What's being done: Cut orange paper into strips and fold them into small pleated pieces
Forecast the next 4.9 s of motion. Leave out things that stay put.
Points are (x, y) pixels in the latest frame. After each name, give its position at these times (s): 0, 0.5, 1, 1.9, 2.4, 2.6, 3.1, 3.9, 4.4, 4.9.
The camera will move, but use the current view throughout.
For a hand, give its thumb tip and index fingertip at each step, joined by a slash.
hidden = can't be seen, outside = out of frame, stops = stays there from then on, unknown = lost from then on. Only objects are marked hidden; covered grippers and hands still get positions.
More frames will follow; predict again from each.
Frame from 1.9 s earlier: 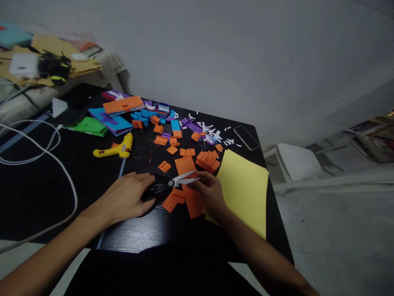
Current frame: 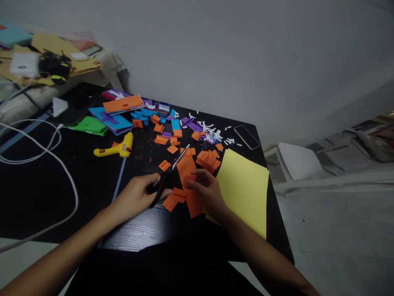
black-handled scissors: (171, 169) (179, 161) (176, 166) (170, 175) (173, 187) (173, 186) (174, 185) (174, 185) (174, 185) (162, 161)
small creased orange paper square: (189, 179) (185, 187) (184, 189) (191, 178) (189, 181) (190, 181) (191, 179) stops
left hand: (170, 190)/(161, 192) (182, 185)/(177, 185) unknown
right hand: (187, 182)/(192, 175) (181, 191)/(185, 184) (180, 193)/(183, 187) (191, 179)/(195, 171) (194, 177)/(198, 172) (194, 178)/(197, 172) (193, 176)/(197, 173) (193, 176)/(198, 174) (194, 176)/(197, 174) (189, 178)/(195, 174)

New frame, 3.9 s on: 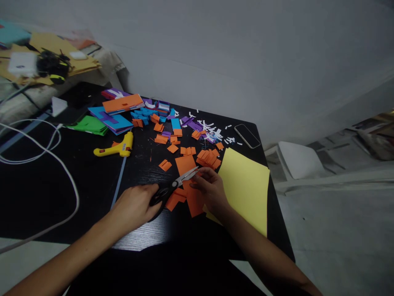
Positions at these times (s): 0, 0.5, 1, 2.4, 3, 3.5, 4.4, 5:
black-handled scissors: (175, 184) (175, 184) (163, 160) stops
small creased orange paper square: (190, 178) (190, 178) (192, 176) (181, 189) stops
left hand: (160, 198)/(154, 202) (159, 198)/(154, 202) (153, 175)/(146, 178) (179, 185)/(178, 190) (180, 188)/(176, 193) (179, 189)/(176, 193) (178, 190)/(174, 195) (178, 186)/(175, 191)
right hand: (194, 176)/(198, 173) (194, 175)/(198, 173) (190, 177)/(195, 174) (179, 194)/(186, 184) (179, 193)/(185, 182) (179, 192)/(185, 182) (178, 193)/(184, 183) (180, 190)/(184, 183)

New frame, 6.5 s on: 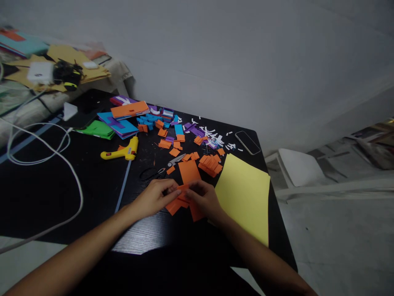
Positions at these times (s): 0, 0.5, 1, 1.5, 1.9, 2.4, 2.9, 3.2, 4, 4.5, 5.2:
small creased orange paper square: (183, 189) (185, 189) (184, 189) (183, 190) (161, 158) (152, 153) stops
pleated orange paper strip: (183, 201) (183, 201) (183, 201) (183, 201) (183, 201) (185, 201) (188, 190) (187, 180) (183, 187) (184, 184) (179, 187)
pleated orange paper strip: (173, 207) (173, 207) (173, 207) (173, 207) (173, 207) (173, 207) (176, 203) (178, 201) (174, 170) (178, 179) (178, 184)
left hand: (181, 191)/(177, 197) (184, 192)/(180, 198) (184, 195)/(174, 201) (183, 194)/(174, 201) (161, 160)/(155, 168) (165, 165)/(160, 167) (175, 198)/(175, 193) (181, 200)/(178, 197) (173, 170)/(175, 166) (176, 177)/(179, 176) (180, 183)/(177, 181)
right hand: (184, 191)/(186, 189) (187, 188)/(188, 183) (185, 189)/(186, 185) (184, 191)/(187, 187) (185, 188)/(188, 186) (176, 213)/(175, 194) (191, 193)/(183, 188) (191, 182)/(189, 177) (185, 183)/(190, 182) (189, 180)/(188, 178) (184, 190)/(185, 181)

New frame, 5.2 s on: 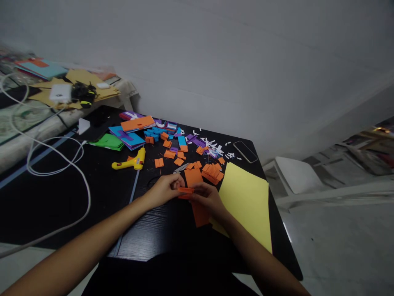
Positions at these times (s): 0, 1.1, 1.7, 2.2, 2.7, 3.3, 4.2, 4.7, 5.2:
pleated orange paper strip: (186, 193) (188, 191) (189, 192) (191, 191) (193, 189) (193, 190) (191, 189) (190, 191) (187, 188)
pleated orange paper strip: (169, 154) (169, 154) (173, 155) (186, 183) (188, 186) (189, 190) hidden hidden hidden
left hand: (185, 191)/(182, 189) (176, 171)/(175, 170) (174, 159)/(174, 160) (181, 188)/(184, 190) (182, 192)/(189, 193) (183, 196)/(189, 198) (184, 186)/(180, 184) (189, 191)/(185, 190) (185, 187)/(181, 186)
right hand: (189, 197)/(190, 189) (190, 194)/(192, 189) (191, 193)/(199, 192) (194, 190)/(203, 190) (196, 188)/(203, 189) (196, 187)/(201, 187) (193, 189)/(198, 187) stops

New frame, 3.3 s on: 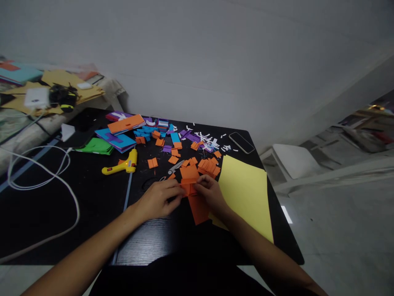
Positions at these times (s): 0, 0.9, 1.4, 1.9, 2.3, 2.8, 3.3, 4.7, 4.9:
pleated orange paper strip: (189, 188) (187, 187) (186, 189) (183, 187) (177, 174) (179, 179) (184, 185) stops
left hand: (179, 195)/(186, 196) (180, 184)/(176, 183) (185, 189)/(181, 189) (181, 186)/(177, 185) (175, 176)/(170, 176) (177, 180)/(174, 180) (181, 185)/(179, 184) (182, 187)/(182, 185) (182, 188)/(181, 185)
right hand: (193, 185)/(198, 184) (190, 187)/(194, 184) (190, 187)/(194, 183) (190, 186)/(194, 184) (213, 144)/(215, 141) (185, 181)/(185, 175) (185, 187)/(185, 184) (191, 185)/(188, 187) (189, 187)/(188, 187)

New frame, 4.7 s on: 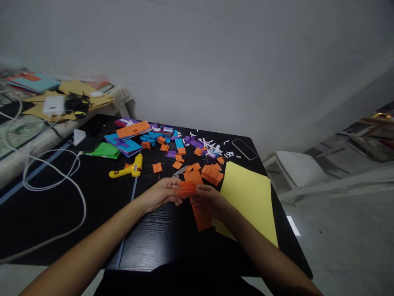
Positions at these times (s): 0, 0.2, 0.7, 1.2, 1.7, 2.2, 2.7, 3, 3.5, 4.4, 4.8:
pleated orange paper strip: (187, 189) (186, 190) (186, 189) (189, 192) (189, 192) (188, 195) (187, 200) (187, 196) (188, 191) stops
right hand: (194, 190)/(191, 192) (193, 192)/(191, 193) (192, 194)/(193, 190) (195, 195)/(191, 191) (195, 193)/(192, 189) (195, 194)/(194, 192) (190, 195)/(187, 199) (191, 192)/(188, 196) (194, 191)/(189, 184) (191, 190)/(191, 190) (192, 189)/(190, 190)

